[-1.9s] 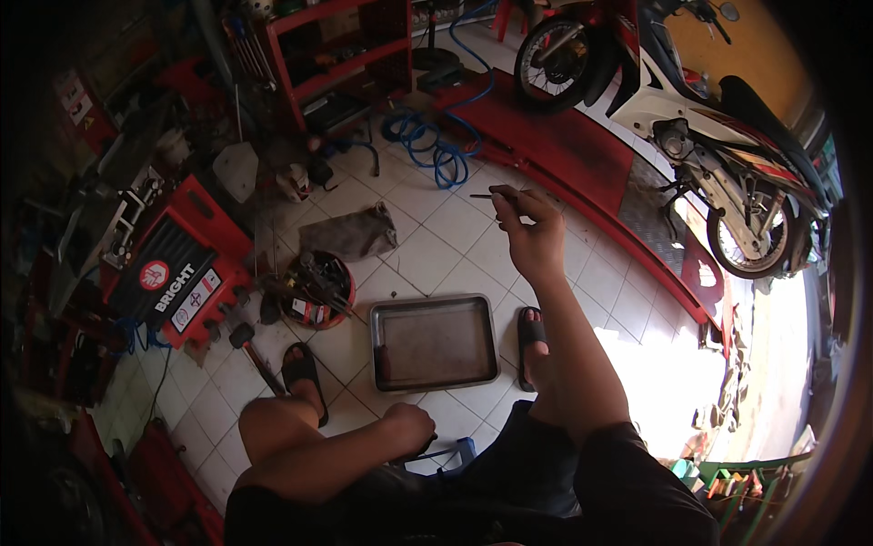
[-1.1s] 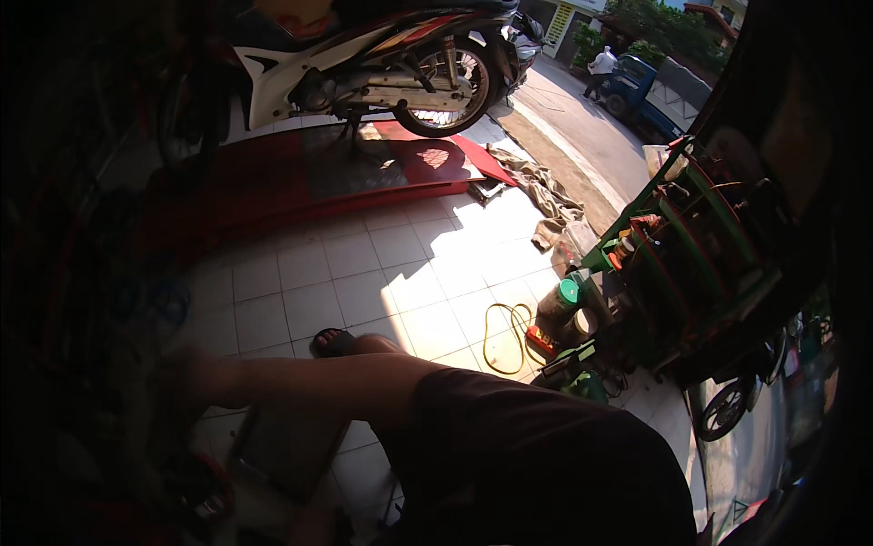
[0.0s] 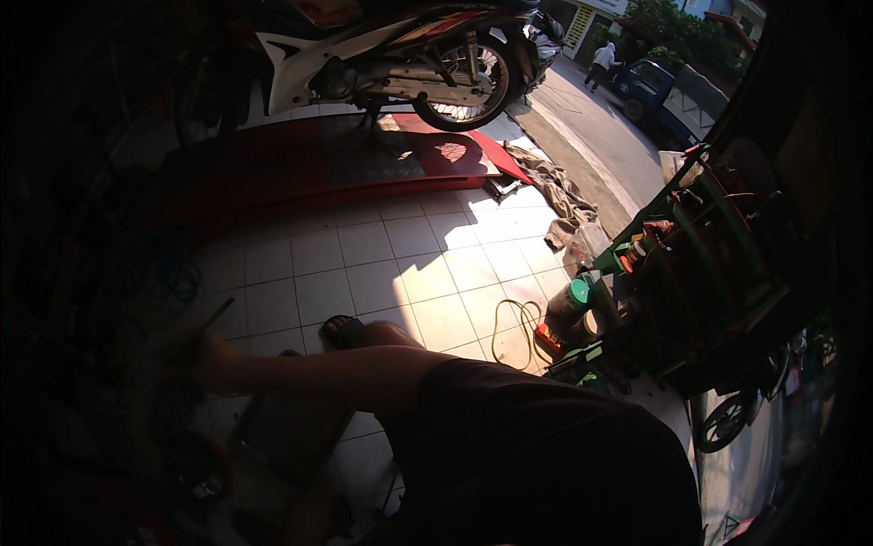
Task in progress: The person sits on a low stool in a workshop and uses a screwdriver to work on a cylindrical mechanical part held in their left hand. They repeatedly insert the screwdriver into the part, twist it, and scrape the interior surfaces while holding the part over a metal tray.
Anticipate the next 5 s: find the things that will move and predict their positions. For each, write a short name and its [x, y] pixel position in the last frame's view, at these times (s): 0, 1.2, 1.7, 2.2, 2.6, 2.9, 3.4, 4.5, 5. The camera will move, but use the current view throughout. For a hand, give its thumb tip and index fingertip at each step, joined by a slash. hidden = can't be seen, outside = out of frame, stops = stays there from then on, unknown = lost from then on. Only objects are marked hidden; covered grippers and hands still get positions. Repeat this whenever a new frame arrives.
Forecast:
long black screwdriver shaft: [202, 328] hidden [166, 389] [212, 368] [181, 351] [163, 340] [228, 372] [191, 393] [212, 367]
left hand: [350, 534]/[329, 506] [348, 523]/[333, 509] [351, 499]/[349, 505] [354, 511]/[347, 506] [353, 519]/[350, 515] [355, 516]/[352, 511] [356, 514]/[351, 507] [353, 533]/[343, 503] [353, 536]/[342, 504]
right hand: [171, 370]/[158, 335] [188, 384]/[168, 351] [198, 419]/[170, 410] [177, 335]/[135, 310] [179, 343]/[159, 325] [165, 317]/[163, 304] [182, 389]/[182, 396] [179, 382]/[186, 382] [169, 378]/[178, 346]

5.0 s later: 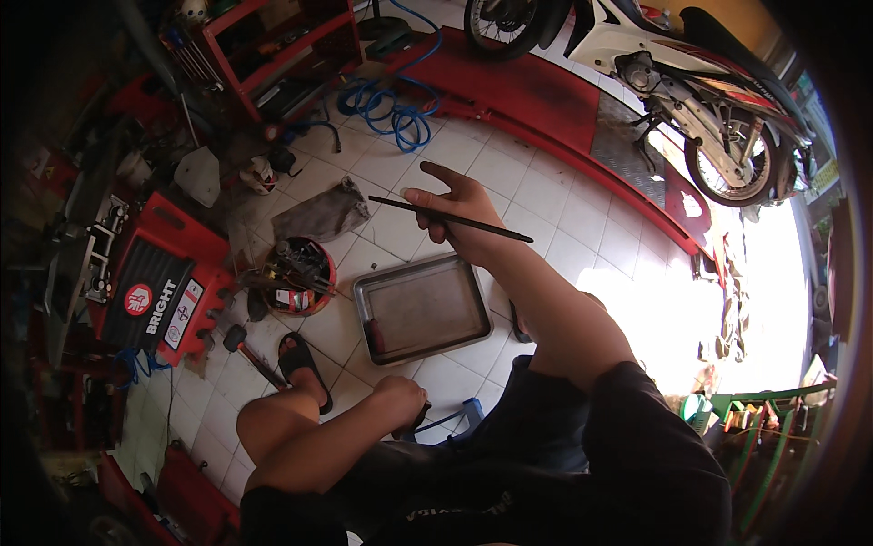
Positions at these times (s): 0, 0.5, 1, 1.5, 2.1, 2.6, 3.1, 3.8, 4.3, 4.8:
long black screwdriver shaft: [450, 218] [403, 202] [447, 168] [460, 173] [440, 169] [406, 211] [419, 190] [426, 203] [453, 198] [371, 330]
right hand: [408, 194]/[423, 177] [408, 208]/[412, 207] [455, 156]/[453, 157] [442, 163]/[466, 155] [437, 159]/[423, 162] [420, 176]/[411, 183] [402, 198]/[395, 188] [425, 171]/[422, 172] [420, 172]/[440, 160] [346, 306]/[333, 325]

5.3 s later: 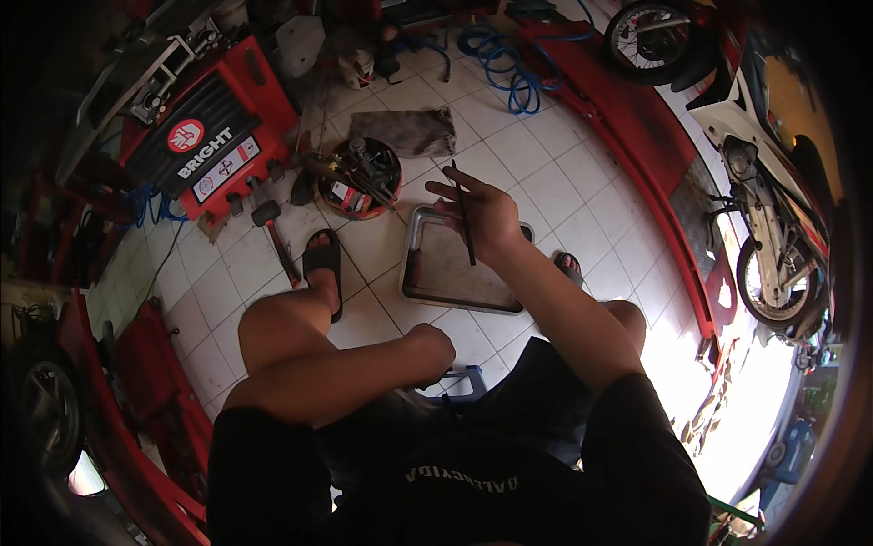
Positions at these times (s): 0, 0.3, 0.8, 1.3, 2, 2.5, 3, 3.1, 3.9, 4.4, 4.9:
long black screwdriver shaft: [464, 213] [507, 120] [615, 178] [622, 222] [598, 210] [604, 209] [610, 193] [615, 202] [616, 199] [603, 174] [608, 176]
dark cylindrical metal motor part: [448, 347] [454, 332] [469, 216] [450, 220] [454, 221] [459, 225] [464, 235] [464, 237] [471, 243] stops
left hand: [404, 388]/[424, 368] [434, 355]/[460, 318] [492, 250]/[482, 184] [477, 214]/[467, 190] [427, 166]/[473, 193] [438, 169]/[476, 197] [449, 178]/[482, 214] [450, 180]/[482, 215] [458, 188]/[491, 221] [460, 190]/[492, 225] unknown
right hand: [468, 184]/[448, 172] [516, 169]/[492, 169] [581, 163]/[570, 142] [593, 219]/[608, 167] [547, 205]/[549, 183] [553, 206]/[557, 184] [562, 205]/[556, 195] [566, 212]/[557, 203] [554, 211]/[568, 152] [558, 199]/[561, 180] [567, 197]/[574, 160]

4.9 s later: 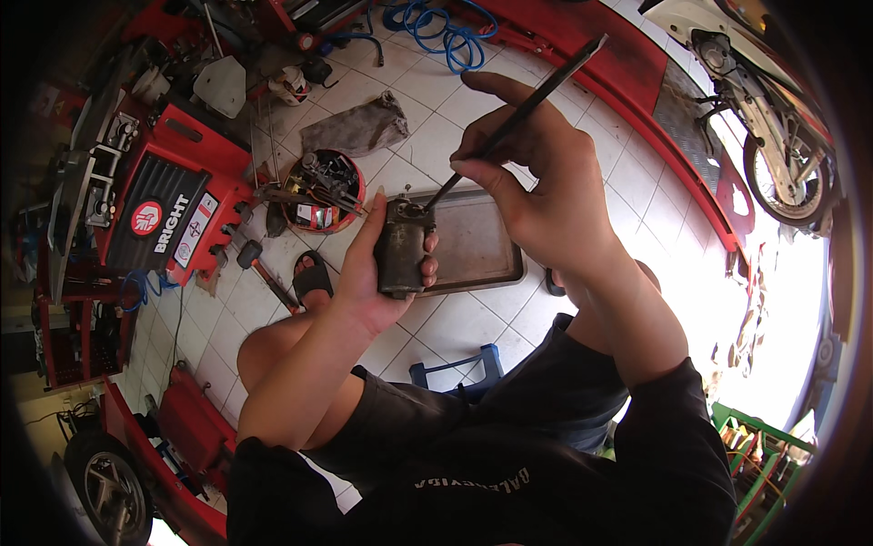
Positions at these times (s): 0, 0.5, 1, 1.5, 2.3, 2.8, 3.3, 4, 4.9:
long black screwdriver shaft: [513, 121] [511, 129] [507, 136] [514, 142] [519, 153] [520, 159] [527, 144] [498, 156] [503, 159]
dark cylindrical metal motor part: [400, 247] [399, 246] [389, 241] [390, 242] [391, 241] [392, 238] [384, 230] [385, 230] [393, 219]
right hand: [467, 168]/[459, 121] [468, 163]/[465, 117] [475, 158]/[472, 121] [478, 171]/[475, 128] [476, 175]/[476, 138] [476, 174]/[480, 147] [497, 162]/[496, 131] [473, 173]/[471, 153] [472, 185]/[472, 159]

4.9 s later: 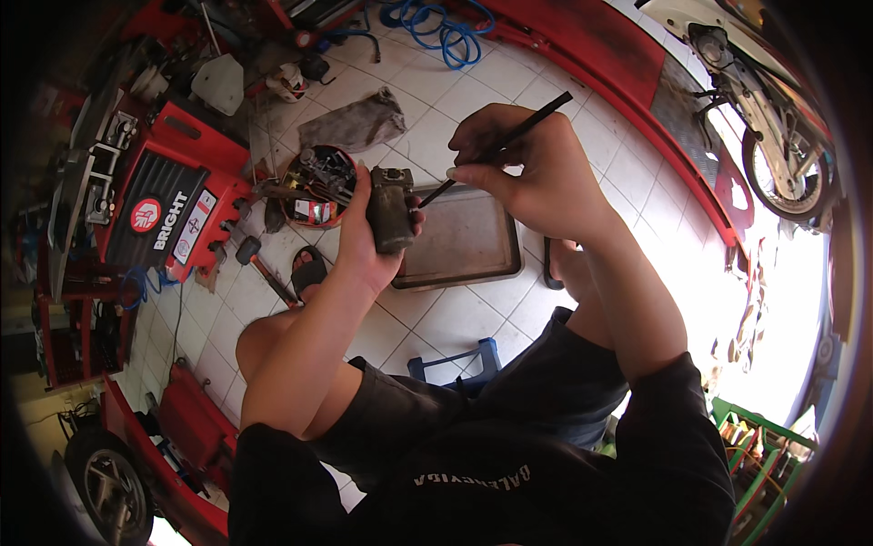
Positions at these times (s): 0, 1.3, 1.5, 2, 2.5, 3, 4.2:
long black screwdriver shaft: [496, 147] [513, 140] [510, 143] [526, 142] [529, 159] [535, 176] [519, 154]
dark cylindrical metal motor part: [390, 210] [399, 222] [401, 224] [407, 229] [396, 237] [390, 243] [393, 234]
left hand: [356, 170]/[400, 181] [372, 174]/[413, 190] [374, 176]/[413, 190] [381, 179]/[421, 196] [372, 182]/[411, 202] stops
right hand: [467, 174]/[466, 147] [474, 155]/[475, 138] [467, 161]/[469, 146] [465, 155]/[463, 157] [467, 176]/[462, 177] [482, 197]/[474, 193] [468, 180]/[471, 147]

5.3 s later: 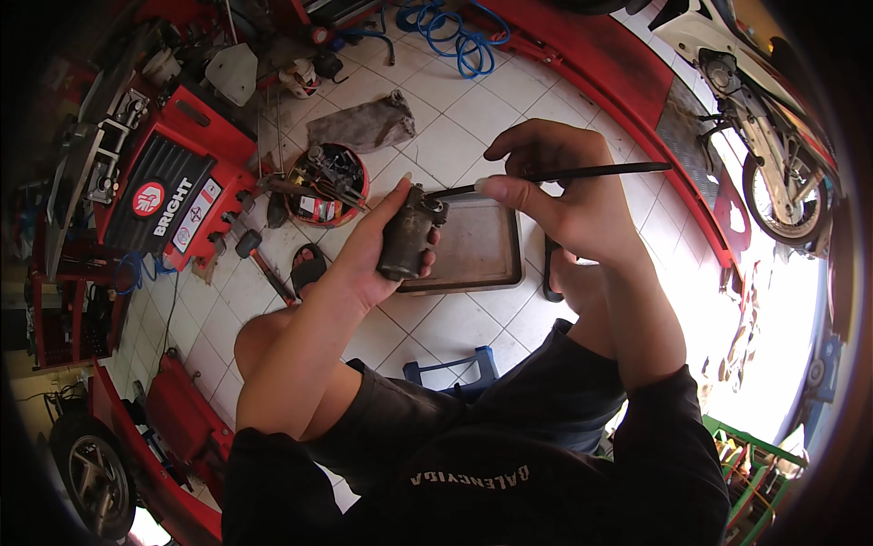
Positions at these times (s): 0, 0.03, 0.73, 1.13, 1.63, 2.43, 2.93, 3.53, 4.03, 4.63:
long black screwdriver shaft: [548, 176] [548, 176] [552, 175] [549, 174] [546, 184] [547, 192] [545, 188] [552, 180] [539, 190] [521, 196]
dark cylindrical metal motor part: [409, 235] [409, 235] [412, 237] [410, 235] [407, 234] [404, 231] [404, 231] [402, 225] [392, 212] [395, 213]
left hand: [397, 176]/[430, 210] [397, 176]/[431, 210] [400, 179]/[433, 212] [397, 177]/[431, 211] [397, 178]/[428, 209] [394, 175]/[417, 207] [396, 174]/[419, 208] [390, 171]/[415, 201] [362, 163]/[406, 176] [365, 165]/[414, 179]
right hand: [495, 194]/[500, 164] [496, 194]/[500, 165] [499, 176]/[501, 151] [492, 183]/[496, 156] [492, 184]/[496, 163] [486, 190]/[487, 170] [483, 200]/[485, 165] [490, 158]/[493, 180] [477, 174]/[488, 186] [462, 187]/[473, 191]

